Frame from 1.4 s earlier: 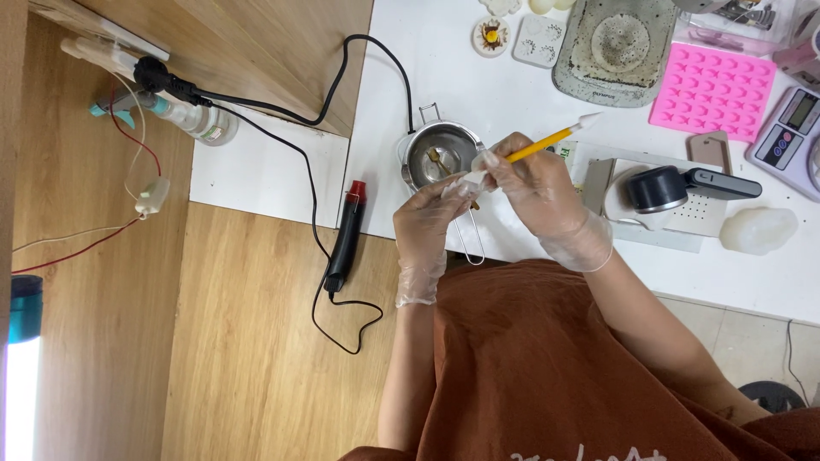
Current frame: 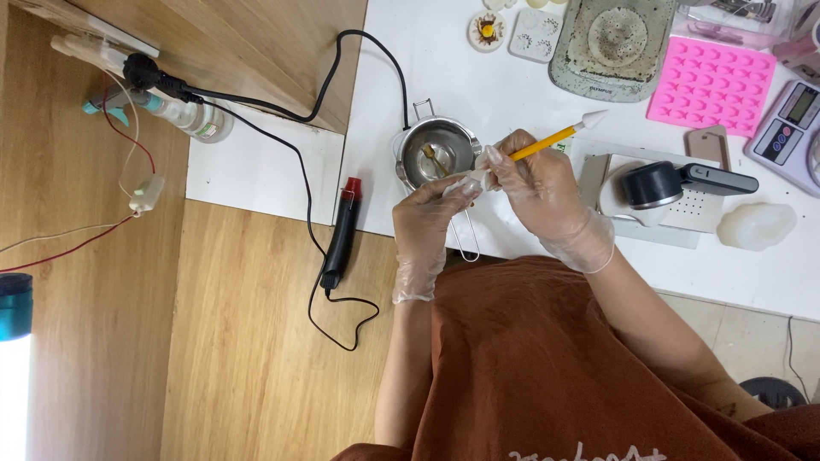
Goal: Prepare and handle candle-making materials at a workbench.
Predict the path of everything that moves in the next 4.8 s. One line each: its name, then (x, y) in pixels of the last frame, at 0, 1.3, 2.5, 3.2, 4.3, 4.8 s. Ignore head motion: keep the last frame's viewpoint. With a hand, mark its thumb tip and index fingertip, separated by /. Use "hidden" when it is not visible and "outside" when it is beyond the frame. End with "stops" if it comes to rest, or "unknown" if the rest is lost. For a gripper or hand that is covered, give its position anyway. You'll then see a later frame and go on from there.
yellow sculpting tool with white tips: (538, 146) (544, 129) (518, 139) (515, 149) stops
small white flower-shaped wax piece: (469, 184) (464, 186) (450, 185) (457, 182) stops
left hand: (469, 189)/(464, 178) (464, 191)/(462, 179) (451, 185)/(443, 165) (458, 183)/(457, 174) (461, 187)/(457, 179) (458, 191)/(455, 181)
right hand: (493, 155)/(491, 167) (502, 132)/(499, 149) (481, 146)/(474, 154) (478, 154)/(472, 162) (480, 156)/(475, 165) (480, 157)/(476, 170)

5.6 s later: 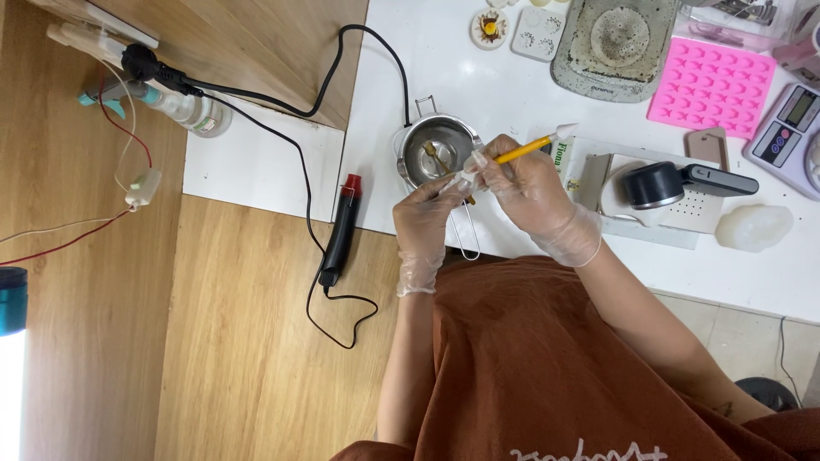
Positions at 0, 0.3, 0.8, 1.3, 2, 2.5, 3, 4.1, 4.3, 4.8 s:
yellow sculpting tool with white tips: (516, 152) (522, 141) (530, 140) (525, 147) (518, 150) (514, 145) (505, 140) (519, 130) (516, 135) (507, 139)
right hand: (480, 162)/(476, 171) (482, 153)/(476, 161) (493, 141)/(486, 152) (487, 154)/(477, 167) (484, 159)/(478, 171) (479, 154)/(474, 167) (471, 154)/(470, 167) (481, 140)/(475, 152) (478, 147)/(470, 156) (470, 153)/(465, 164)

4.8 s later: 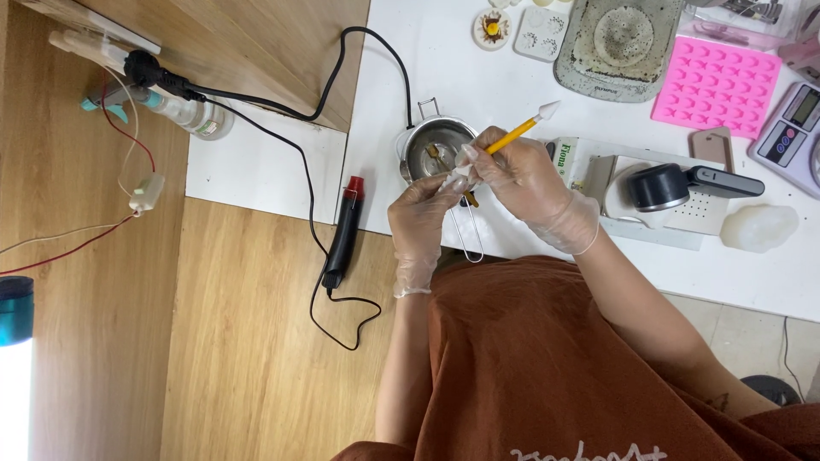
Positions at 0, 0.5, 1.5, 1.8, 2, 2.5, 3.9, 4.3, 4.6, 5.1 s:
yellow sculpting tool with white tips: (507, 138) (492, 146) (512, 152) (513, 154) (511, 156) (512, 154) (512, 152) (507, 155) (507, 154) (493, 167)
small white flower-shaped wax piece: (455, 181) (457, 186) (437, 174) (436, 174) (437, 171) (442, 176) stops
left hand: (459, 186)/(453, 178) (461, 186)/(457, 181) (415, 177)/(434, 165) (428, 181)/(433, 162) (431, 180)/(434, 162) (441, 183)/(437, 164) (443, 178)/(443, 171) (443, 181)/(442, 175) (452, 179)/(455, 168) (450, 183)/(455, 173)
right hand: (470, 153)/(466, 164) (466, 159)/(473, 159) (474, 158)/(461, 165) (478, 158)/(467, 164) (474, 163)/(464, 169) (476, 158)/(466, 166) (474, 155)/(466, 159) (471, 156)/(464, 159) (470, 158)/(466, 156) (456, 177)/(458, 173)

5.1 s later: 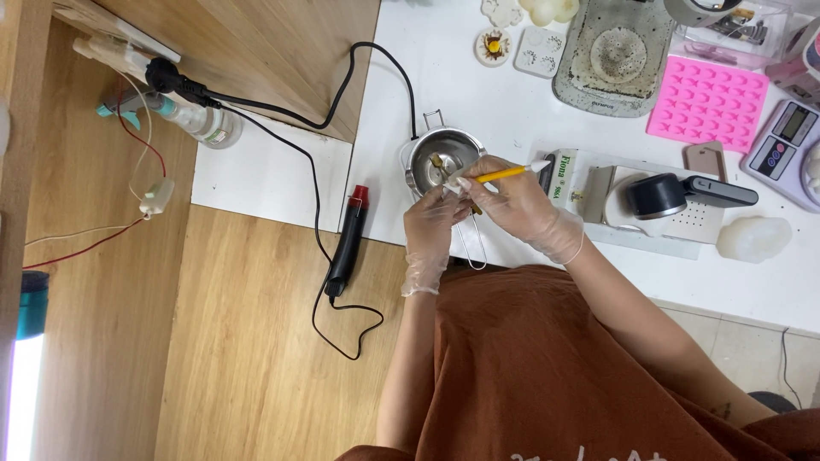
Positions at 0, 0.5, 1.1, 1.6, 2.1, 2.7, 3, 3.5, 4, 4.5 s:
yellow sculpting tool with white tips: (498, 175) (530, 186) outside (736, 193) (723, 144) (726, 169) stops
small white flower-shaped wax piece: (452, 187) (442, 184) (450, 179) (452, 178) (491, 186) (481, 179) (470, 189) (469, 199) (475, 195) (486, 189)
left hand: (456, 191)/(460, 182) (437, 191)/(445, 181) (452, 187)/(447, 177) (461, 193)/(440, 178) (500, 201)/(466, 183) (484, 199)/(473, 172) (466, 198)/(460, 174) (466, 209)/(456, 172) (469, 204)/(468, 183) (484, 206)/(486, 191)
right hand: (462, 185)/(464, 181) (503, 179)/(498, 171) outside (736, 190)/(722, 160) (734, 132)/(723, 113) (503, 181)/(482, 162) (489, 192)/(477, 175) (490, 201)/(486, 187) (489, 198)/(484, 186) (485, 186)/(484, 187)

